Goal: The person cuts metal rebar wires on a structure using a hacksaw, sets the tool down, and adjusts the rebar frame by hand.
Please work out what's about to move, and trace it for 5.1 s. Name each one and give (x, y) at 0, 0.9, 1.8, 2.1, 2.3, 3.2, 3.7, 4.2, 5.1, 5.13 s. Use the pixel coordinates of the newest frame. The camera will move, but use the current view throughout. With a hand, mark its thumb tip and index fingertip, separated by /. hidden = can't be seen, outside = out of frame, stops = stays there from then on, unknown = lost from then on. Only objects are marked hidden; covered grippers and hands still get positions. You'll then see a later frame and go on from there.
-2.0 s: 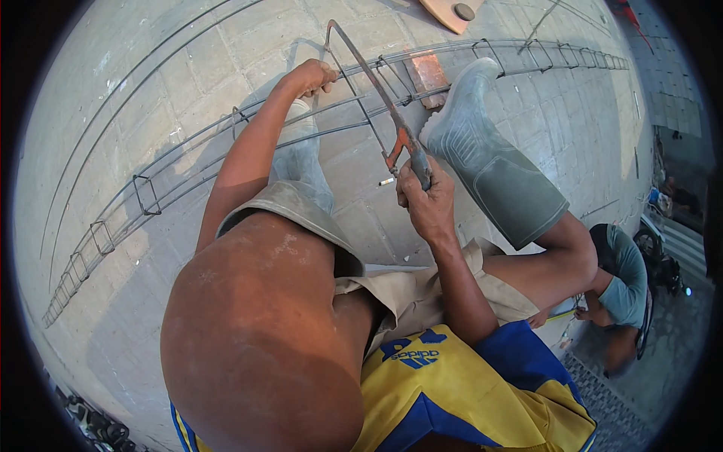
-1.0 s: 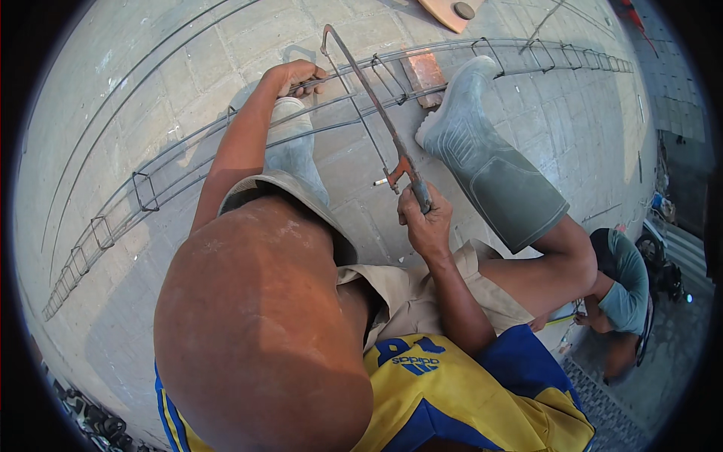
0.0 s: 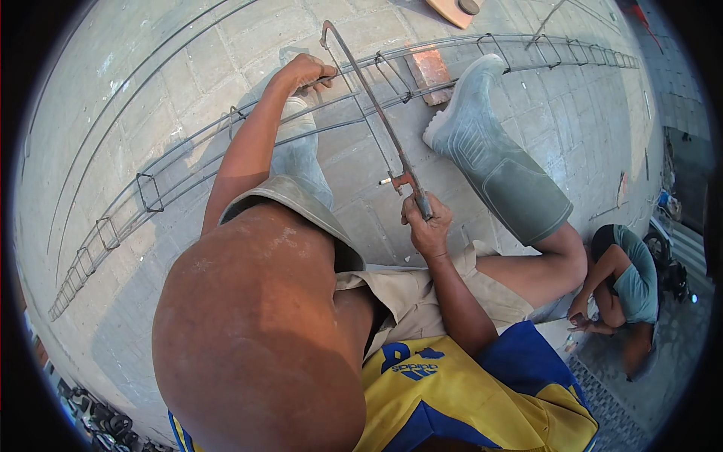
orange-framed hacksaw: (375, 116) (369, 106) (367, 96) (362, 94) (360, 91) (356, 74) (356, 70) (366, 113) (367, 74) (370, 72)
right hand: (408, 199)/(408, 202) (396, 182)/(398, 188) (390, 163)/(394, 175) (388, 163)/(393, 173) (387, 161)/(391, 168) (378, 139)/(379, 146) (372, 131)/(377, 142) (387, 170)/(382, 166) (387, 146)/(386, 162) (384, 138)/(383, 154)

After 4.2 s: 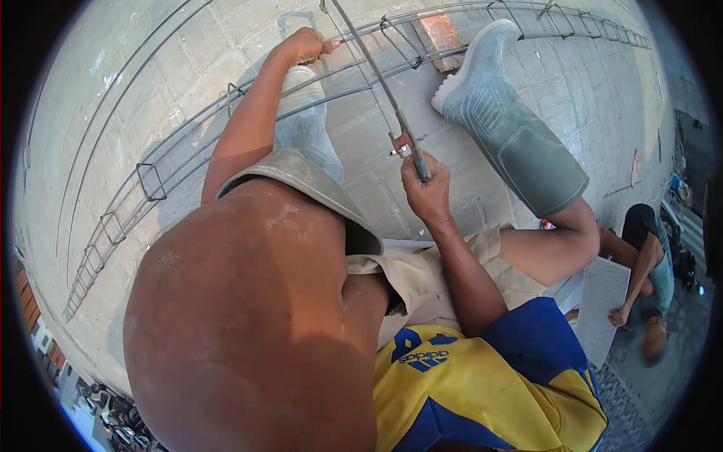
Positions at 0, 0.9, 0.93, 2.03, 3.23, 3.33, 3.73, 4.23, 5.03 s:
orange-framed hacksaw: (377, 81) (377, 42) (382, 40) (366, 57) (392, 106) (418, 114) (616, 217) (573, 263) (538, 181)
shorter rebar cage section: (150, 182) (158, 171) (159, 167) (151, 179) (143, 186) (140, 187) (159, 384) (249, 429) (146, 115)
left hand: (346, 42)/(324, 53) (339, 39)/(326, 57) (340, 39)/(328, 57) (313, 45)/(299, 52) (269, 35)/(256, 51) (251, 56)/(244, 78) (299, 251)/(300, 254) (459, 297)/(435, 282) (185, 59)/(209, 72)
right hand: (401, 141)/(397, 137) (400, 116)/(400, 132) (397, 108)/(397, 124) (395, 127)/(398, 142) (440, 179)/(444, 188) (454, 189)/(456, 195) (598, 294)/(599, 293) (552, 267)/(555, 264) (478, 194)/(486, 183)

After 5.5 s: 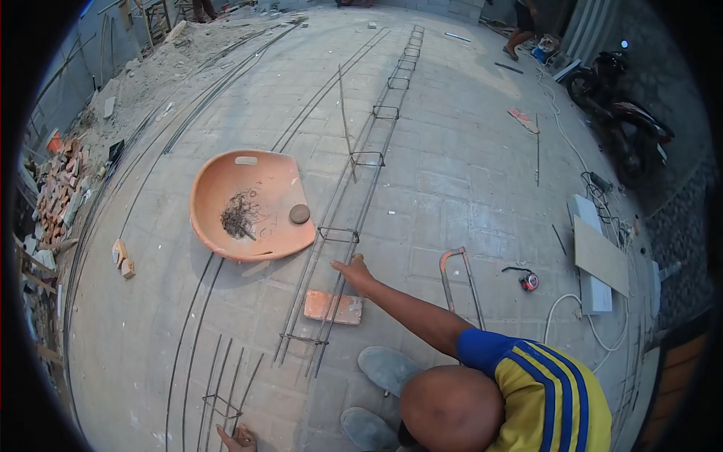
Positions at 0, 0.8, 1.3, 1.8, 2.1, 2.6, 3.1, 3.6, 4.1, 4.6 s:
shorter rebar cage section: (217, 424) (207, 428) outside outside outside outside (214, 451) outside stops
longer rebar cage section: (368, 160) (360, 119) (367, 149) stops
orange plastic tray with wire ties: (252, 206) (252, 206) (252, 206) (252, 206) (245, 215) (229, 232) (223, 263) stops
left hand: (220, 424)/(235, 422) (216, 440)/(229, 435) (210, 436)/(223, 430) (214, 435)/(224, 431) (214, 435)/(226, 431) (214, 435)/(226, 429) (215, 433)/(232, 427) (125, 393)/(129, 384) (191, 312)/(178, 315) (191, 323)/(180, 328)
right hand: (333, 258)/(352, 251) (332, 186)/(337, 189) (374, 222)/(373, 213) (325, 244)/(324, 222) (263, 263)/(253, 255) (224, 290)/(222, 286) (325, 364)/(297, 355) (467, 366)/(417, 354) (225, 390)/(233, 380) outside

